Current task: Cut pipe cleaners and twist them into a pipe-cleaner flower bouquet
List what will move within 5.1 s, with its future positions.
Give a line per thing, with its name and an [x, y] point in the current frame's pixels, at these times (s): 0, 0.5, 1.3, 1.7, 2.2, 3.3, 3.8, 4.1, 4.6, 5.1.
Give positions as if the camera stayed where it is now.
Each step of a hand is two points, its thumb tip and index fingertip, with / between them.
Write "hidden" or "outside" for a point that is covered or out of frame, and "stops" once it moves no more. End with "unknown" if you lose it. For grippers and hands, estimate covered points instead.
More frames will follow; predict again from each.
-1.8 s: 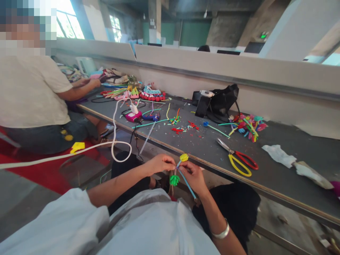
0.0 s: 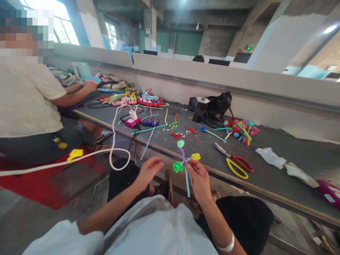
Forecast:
pipe-cleaner flower bouquet: [185, 163] [184, 163] [189, 177] [197, 185] [197, 187] [193, 181] [193, 187] [195, 190] [196, 186] [196, 189]
left hand: [165, 162]/[164, 160] [184, 163]/[188, 166] [191, 179]/[185, 184] [196, 188]/[191, 191] [195, 186]/[192, 189] [192, 186]/[187, 185] [189, 189]/[185, 187] [191, 190]/[186, 190] [198, 186]/[199, 189] [198, 186]/[197, 191]
right hand: [187, 165]/[187, 162] [186, 167]/[188, 161] [193, 177]/[195, 175] [197, 184]/[202, 170] [201, 180]/[203, 184] [198, 179]/[196, 174] [201, 172]/[199, 171] [205, 167]/[203, 172] [207, 182]/[206, 162] [198, 181]/[198, 180]

